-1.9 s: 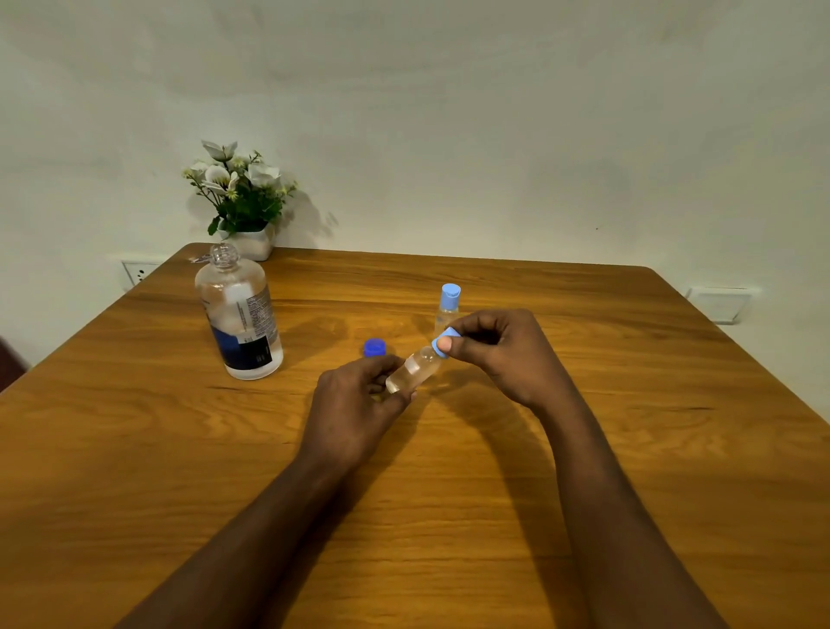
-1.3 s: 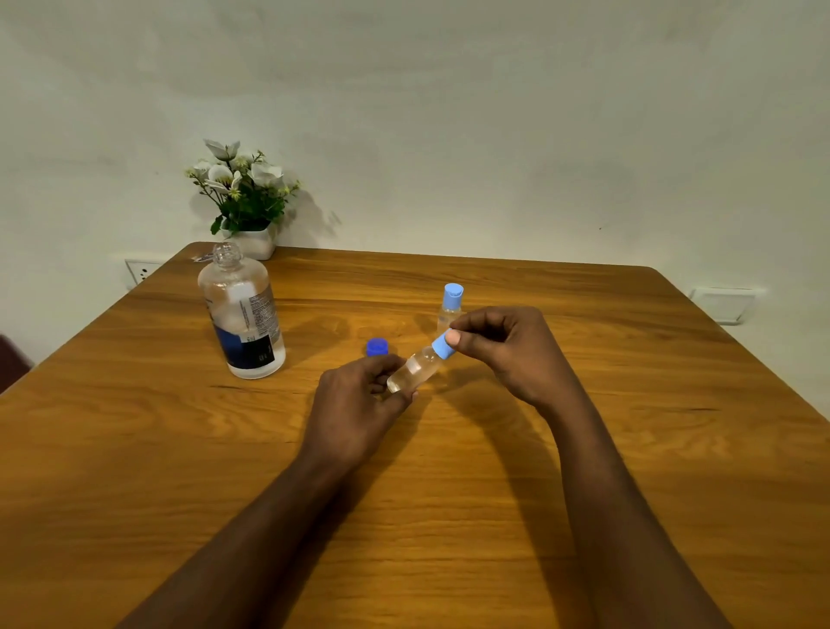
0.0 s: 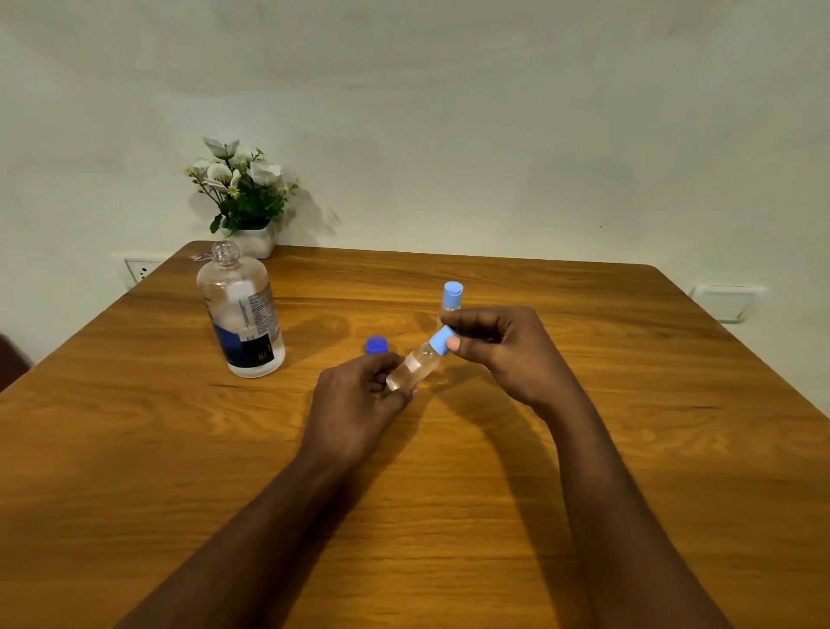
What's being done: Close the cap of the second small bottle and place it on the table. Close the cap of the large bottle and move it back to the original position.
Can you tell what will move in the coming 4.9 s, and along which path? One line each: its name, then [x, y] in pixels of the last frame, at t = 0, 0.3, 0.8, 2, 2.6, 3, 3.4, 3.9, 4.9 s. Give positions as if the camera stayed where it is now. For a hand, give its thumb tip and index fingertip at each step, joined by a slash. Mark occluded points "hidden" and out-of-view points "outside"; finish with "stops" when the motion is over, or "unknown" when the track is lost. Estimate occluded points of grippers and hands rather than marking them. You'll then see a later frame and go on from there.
small clear bottle with light blue cap: [420, 362] [420, 361] [417, 365] [492, 330] stops
large clear bottle with dark blue label: [241, 313] [241, 313] [241, 313] [241, 313] [241, 313] [241, 313] [236, 313] [243, 310] [279, 310]
dark blue bottle cap: [376, 345] [376, 345] [376, 345] [376, 345] [376, 345] [376, 345] [368, 348] [303, 284] [284, 252]
left hand: [414, 391]/[410, 359] [414, 391]/[409, 357] [418, 392]/[412, 369] [475, 370]/[474, 343] [459, 369]/[459, 346] [359, 376]/[361, 359] [246, 350]/[228, 344] [290, 351]/[213, 310] [290, 361]/[240, 299]
right hand: [449, 341]/[441, 315] [445, 336]/[444, 307] [434, 333]/[430, 317] [480, 348]/[491, 331] [500, 341]/[523, 334] [393, 368]/[410, 343] [364, 353]/[383, 339] [301, 296]/[302, 271] [289, 254]/[288, 239]

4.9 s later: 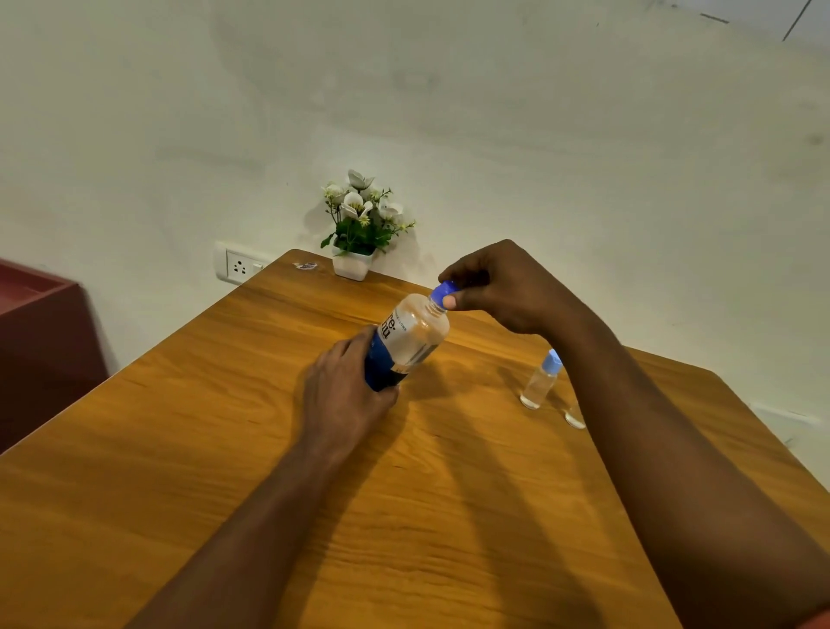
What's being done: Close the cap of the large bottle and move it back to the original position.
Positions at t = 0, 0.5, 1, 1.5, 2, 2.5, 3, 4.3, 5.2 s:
large clear bottle with dark blue label: [406, 340] [413, 341] [415, 346] [414, 344] [411, 346] [400, 341] [399, 341] [410, 260] [404, 255]
dark blue bottle cap: [444, 294] [456, 298] [458, 309] [456, 298] [448, 301] [425, 290] [417, 283] [423, 218] [418, 212]
left hand: [401, 389]/[370, 321] [405, 389]/[376, 321] [404, 392]/[376, 321] [411, 392]/[384, 326] [411, 395]/[383, 329] [410, 392]/[378, 332] [408, 392]/[381, 335] [387, 292]/[384, 280] [394, 300]/[386, 294]
right hand: [443, 297]/[438, 281] [459, 238]/[473, 288] [447, 291]/[456, 296] [453, 265]/[457, 272] [447, 289]/[447, 283] [406, 263]/[446, 277] [398, 378]/[441, 342] [385, 282]/[420, 272] [395, 301]/[414, 286]

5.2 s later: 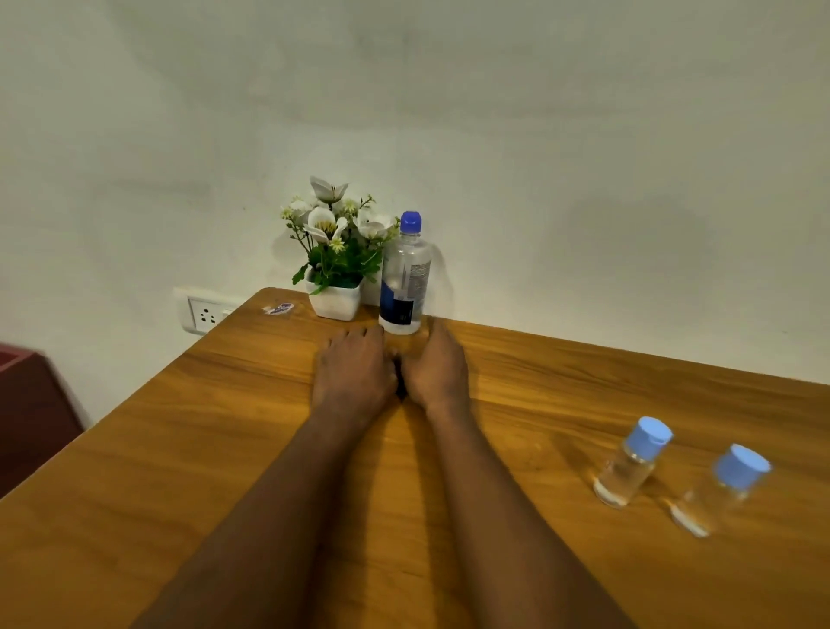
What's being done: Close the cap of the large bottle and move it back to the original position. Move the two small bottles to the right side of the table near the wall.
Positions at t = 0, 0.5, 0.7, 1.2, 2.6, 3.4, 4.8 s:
small clear bottle with light blue cap: [717, 492] [717, 492] [717, 492] [717, 492] outside outside [822, 364]
left hand: [394, 345]/[382, 337] [462, 530]/[472, 482] [540, 613]/[547, 544] outside/[732, 578] outside [803, 409]/[778, 383] outside
right hand: [396, 345]/[419, 320] [466, 500]/[449, 454] [541, 570]/[516, 509] [752, 575]/[785, 523] outside [802, 386]/[816, 378] outside

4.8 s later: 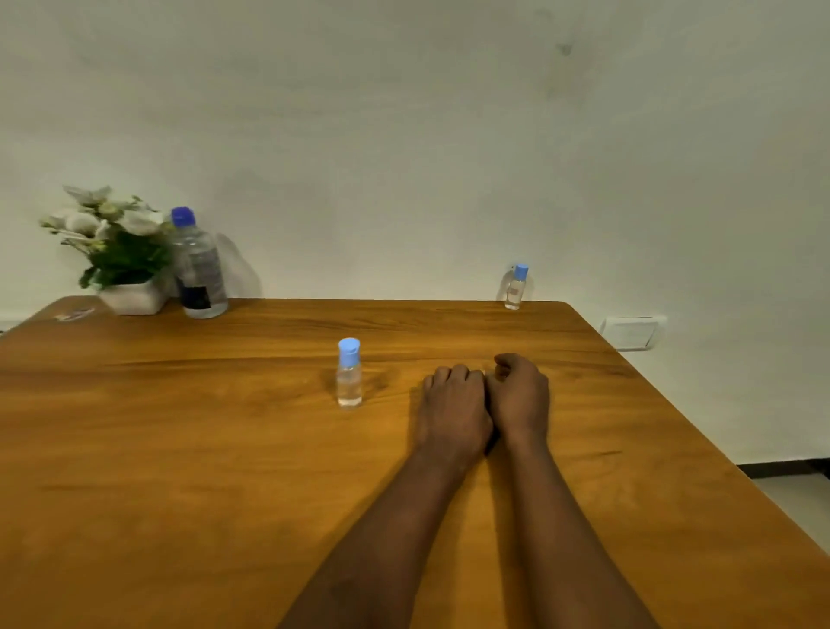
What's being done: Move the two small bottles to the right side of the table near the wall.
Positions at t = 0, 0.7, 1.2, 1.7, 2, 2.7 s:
small clear bottle with light blue cap: [349, 372] [344, 378] [387, 400] [506, 360] [503, 311] [489, 286]
left hand: [482, 390]/[482, 382] [324, 436]/[333, 432] [373, 449]/[374, 424] [480, 409]/[474, 392] [485, 347]/[474, 344] [474, 317]/[471, 313]
right hand: [492, 373]/[499, 354] [330, 406]/[348, 382] [379, 435]/[380, 413] [491, 380]/[500, 367] [491, 324]/[501, 318] [489, 302]/[493, 301]

